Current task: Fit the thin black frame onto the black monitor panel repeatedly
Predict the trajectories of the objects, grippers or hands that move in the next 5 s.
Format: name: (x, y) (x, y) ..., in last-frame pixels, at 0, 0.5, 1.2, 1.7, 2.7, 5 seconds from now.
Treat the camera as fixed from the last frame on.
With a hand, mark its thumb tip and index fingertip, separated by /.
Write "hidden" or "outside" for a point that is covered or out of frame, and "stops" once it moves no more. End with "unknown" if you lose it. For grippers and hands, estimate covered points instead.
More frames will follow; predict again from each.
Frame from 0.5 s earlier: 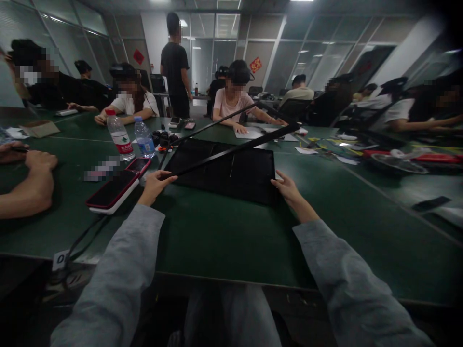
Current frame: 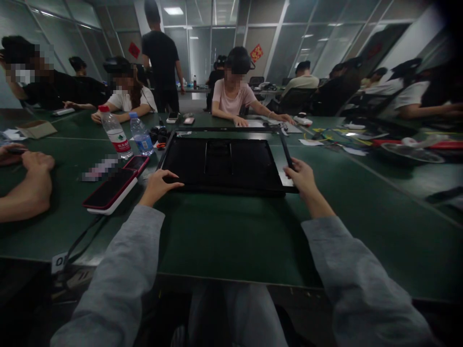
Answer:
thin black monitor frame: (226, 156) (220, 161) (220, 162) (220, 164) (222, 164) hidden
black monitor panel: (221, 164) (221, 164) (221, 164) (220, 165) (358, 168) (358, 168)
left hand: (182, 184)/(176, 179) (182, 189)/(175, 185) (164, 172)/(161, 172) (167, 173)/(163, 170) (184, 175)/(180, 166) (159, 165)/(162, 174)
right hand: (282, 163)/(285, 159) (277, 171)/(276, 162) (273, 173)/(275, 166) (276, 173)/(278, 164) (251, 175)/(252, 166) unknown

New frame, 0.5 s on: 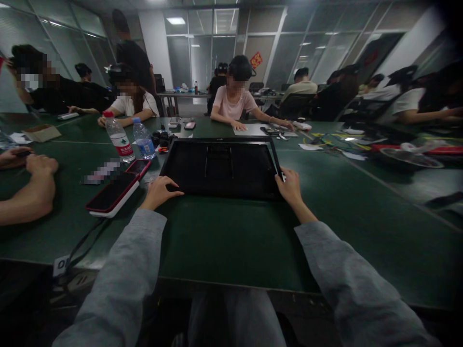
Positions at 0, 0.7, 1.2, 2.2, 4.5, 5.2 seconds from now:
thin black monitor frame: (220, 165) (220, 166) (220, 168) (222, 168) hidden (359, 141)
black monitor panel: (219, 168) (219, 168) (220, 169) (355, 173) stops
left hand: (182, 193)/(176, 189) (166, 175)/(162, 176) (168, 177)/(164, 173) (185, 179)/(181, 170) (161, 169)/(163, 178) (162, 170)/(165, 178)
right hand: (276, 175)/(275, 166) (272, 177)/(275, 170) (275, 177)/(277, 169) (251, 179)/(252, 170) unknown

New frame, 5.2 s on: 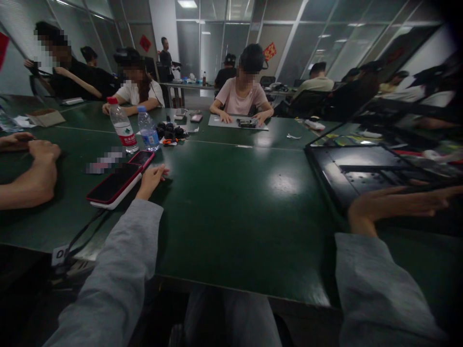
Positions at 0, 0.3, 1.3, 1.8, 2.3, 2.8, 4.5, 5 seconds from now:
thin black monitor frame: (387, 145) (331, 138) (221, 161) (223, 170) (235, 138) (225, 149) (230, 162) (227, 127)
left hand: (167, 163)/(169, 172) (167, 162)/(169, 170) (166, 170)/(167, 169) (170, 174)/(169, 173) (160, 159)/(148, 146) unknown
right hand: (408, 182)/(451, 163) (327, 174)/(359, 158) (279, 180)/(280, 175) (281, 182)/(282, 178) (296, 171)/(307, 161) (287, 173)/(292, 164) unknown

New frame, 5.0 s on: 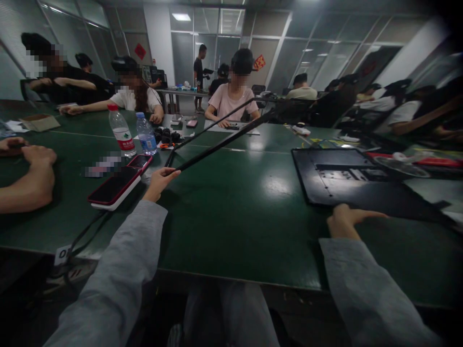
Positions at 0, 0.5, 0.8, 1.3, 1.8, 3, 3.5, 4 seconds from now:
thin black monitor frame: (221, 133) (222, 124) (224, 136) (225, 160) (223, 163) (219, 165) stops
black monitor panel: hidden (258, 161) (224, 165) stops
left hand: (182, 172)/(176, 171) (178, 168)/(171, 168) (181, 172)/(174, 169) (190, 184)/(186, 180) (189, 181)/(185, 181) (181, 167)/(174, 159) (192, 171)/(187, 161) (174, 172)/(169, 166)

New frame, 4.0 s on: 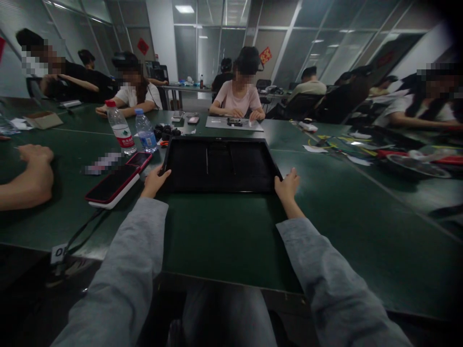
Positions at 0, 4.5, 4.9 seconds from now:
thin black monitor frame: (220, 164) (217, 173) (220, 153)
black monitor panel: (220, 165) (366, 181) (366, 181)
left hand: (172, 170)/(168, 164) (165, 176)/(161, 172) (159, 164)/(155, 156)

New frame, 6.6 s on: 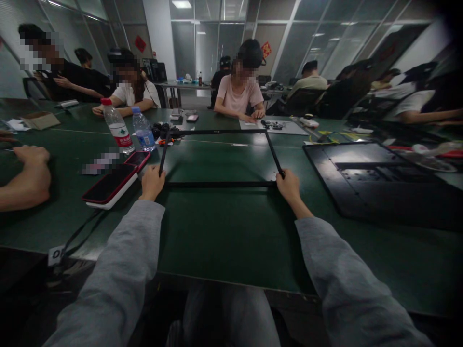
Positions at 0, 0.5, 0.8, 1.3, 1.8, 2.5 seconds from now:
thin black monitor frame: (219, 157) (221, 147) (229, 136) (226, 137) (217, 166) (218, 167)
left hand: (163, 171)/(161, 167) (161, 166)/(157, 159) (159, 161)/(150, 153) (160, 162)/(151, 152) (164, 174)/(163, 170) (186, 190)/(183, 180)

